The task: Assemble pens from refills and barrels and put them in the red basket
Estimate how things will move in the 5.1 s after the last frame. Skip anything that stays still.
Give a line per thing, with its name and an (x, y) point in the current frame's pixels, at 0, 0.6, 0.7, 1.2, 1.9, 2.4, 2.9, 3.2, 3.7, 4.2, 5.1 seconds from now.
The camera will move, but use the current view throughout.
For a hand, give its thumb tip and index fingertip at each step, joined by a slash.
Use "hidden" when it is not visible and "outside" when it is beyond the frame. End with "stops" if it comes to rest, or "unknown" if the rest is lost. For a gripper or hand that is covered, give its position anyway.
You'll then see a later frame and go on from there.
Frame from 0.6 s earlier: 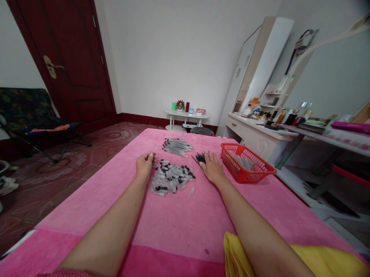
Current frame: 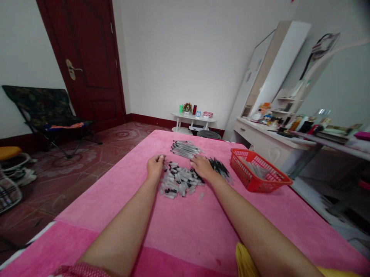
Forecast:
left hand: (164, 156)/(166, 156) (173, 153)/(174, 152) (177, 153)/(177, 152) (181, 158)/(181, 156) (182, 154)/(181, 155) (184, 157)/(183, 157) (183, 155)/(181, 155) (183, 157)/(182, 157) (182, 154)/(180, 153) (180, 156)/(180, 157) (183, 158)/(181, 154)
right hand: (192, 163)/(191, 163) (190, 158)/(190, 157) (188, 160)/(190, 159) (182, 165)/(185, 169) (185, 161)/(186, 164) (185, 167)/(186, 172) (186, 158)/(183, 166) (185, 168)/(185, 173) (184, 159)/(183, 169) (189, 166)/(189, 167) (194, 155)/(192, 158)

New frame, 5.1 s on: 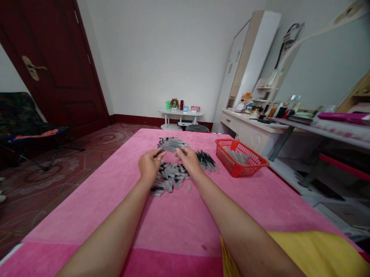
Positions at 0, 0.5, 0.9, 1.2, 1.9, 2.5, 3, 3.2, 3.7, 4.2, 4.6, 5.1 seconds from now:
translucent gray pen barrel: (170, 151) (181, 147) (165, 146) (171, 146) (159, 147) (160, 149) (159, 149) (159, 149) (148, 150) (133, 153) stops
black pen refill: hidden hidden hidden hidden hidden hidden hidden hidden (173, 156) (198, 144) (207, 151) (204, 159)
left hand: (166, 154)/(164, 150) (162, 151)/(151, 137) (167, 150)/(170, 149) (175, 154)/(173, 149) (165, 150)/(164, 148) (167, 151)/(165, 152) (167, 152)/(165, 152) (167, 152)/(165, 153) (161, 150)/(156, 153) (146, 150)/(142, 154) stops
right hand: (177, 150)/(176, 153) (184, 150)/(182, 151) (170, 157)/(170, 158) (170, 159)/(169, 159) (173, 153)/(169, 159) (170, 155)/(171, 160) (170, 157)/(171, 161) (169, 158)/(171, 160) (181, 160)/(183, 160) (203, 147)/(203, 150) (211, 151)/(211, 150) (210, 160)/(212, 156)

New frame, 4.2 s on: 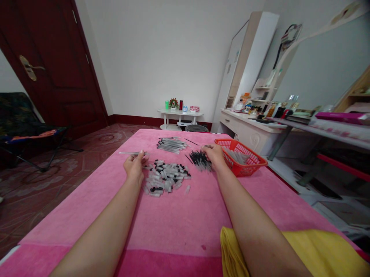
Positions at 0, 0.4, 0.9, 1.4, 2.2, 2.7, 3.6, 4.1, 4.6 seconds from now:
translucent gray pen barrel: (132, 153) (131, 154) (132, 154) (167, 150) (231, 139) hidden hidden hidden hidden
black pen refill: (197, 145) (206, 151) (203, 159) hidden hidden hidden hidden hidden hidden
left hand: (145, 151)/(141, 154) (143, 152)/(140, 154) (143, 152)/(141, 154) (174, 159)/(172, 157) (134, 155)/(136, 153) (138, 154)/(139, 154) unknown
right hand: (202, 147)/(202, 150) (210, 151)/(210, 150) (209, 160)/(211, 156) (179, 154)/(178, 151) (231, 134)/(234, 135) (221, 144)/(224, 145) (190, 160)/(190, 163) (176, 154)/(173, 151) (170, 153)/(170, 151)

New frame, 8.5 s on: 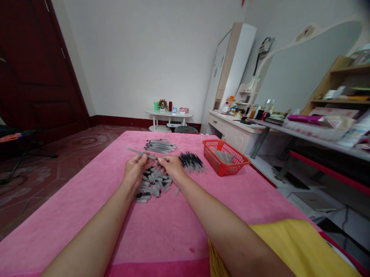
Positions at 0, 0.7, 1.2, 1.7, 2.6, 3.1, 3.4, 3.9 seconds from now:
translucent gray pen barrel: (142, 153) (142, 154) (143, 154) (144, 154) (138, 154) (133, 151) (123, 154) (154, 150)
black pen refill: hidden hidden hidden hidden (157, 161) (155, 170) (178, 160) hidden
left hand: (149, 155)/(149, 155) (150, 156)/(151, 156) (150, 157)/(150, 156) (151, 157)/(151, 157) (145, 154)/(145, 156) (138, 152)/(139, 156) (127, 152)/(129, 155) (160, 158)/(160, 160)
right hand: (157, 158)/(157, 165) (154, 162)/(157, 163) (155, 160)/(156, 164) (154, 162)/(157, 165) (157, 163)/(160, 165) (155, 174)/(161, 177) (180, 164)/(184, 167) (171, 155)/(174, 158)

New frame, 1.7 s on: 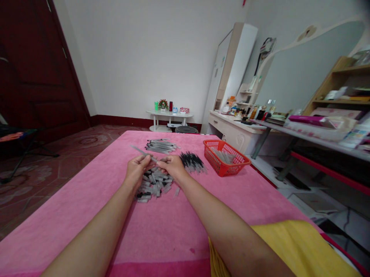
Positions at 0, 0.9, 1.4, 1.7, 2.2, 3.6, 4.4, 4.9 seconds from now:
translucent gray pen barrel: (145, 154) (139, 154) (134, 151) (124, 154) (155, 150) hidden hidden hidden
black pen refill: hidden (158, 161) (156, 170) (179, 160) hidden hidden hidden hidden
left hand: (152, 157)/(152, 156) (146, 154)/(146, 156) (139, 152)/(140, 156) (128, 152)/(130, 155) (161, 158)/(161, 160) (129, 156)/(133, 159) (129, 155)/(134, 158) (149, 151)/(153, 154)
right hand: (155, 162)/(158, 165) (158, 163)/(161, 165) (156, 174)/(162, 177) (181, 164)/(185, 167) (172, 155)/(175, 158) (171, 158)/(167, 155) unknown

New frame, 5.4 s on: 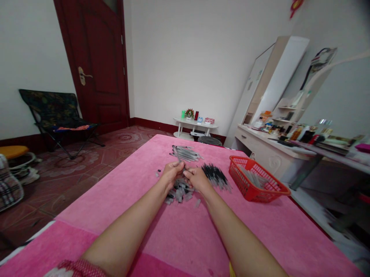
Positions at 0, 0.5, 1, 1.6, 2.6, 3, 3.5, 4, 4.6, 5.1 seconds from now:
translucent gray pen barrel: (182, 162) (178, 158) (178, 158) (171, 154) (183, 159) (176, 157) stops
left hand: (186, 163)/(186, 167) (181, 160)/(182, 160) (184, 159)/(183, 163) (176, 155)/(178, 157) (186, 159)/(187, 155) (180, 157)/(182, 158) (180, 157)/(181, 159) stops
right hand: (182, 172)/(185, 178) (181, 167)/(182, 172) (187, 172)/(187, 169) (182, 170)/(181, 171) (198, 158)/(197, 161) (192, 160)/(189, 168) (189, 163)/(188, 168) (187, 165)/(188, 166) (186, 166)/(187, 168) (187, 166)/(186, 171)

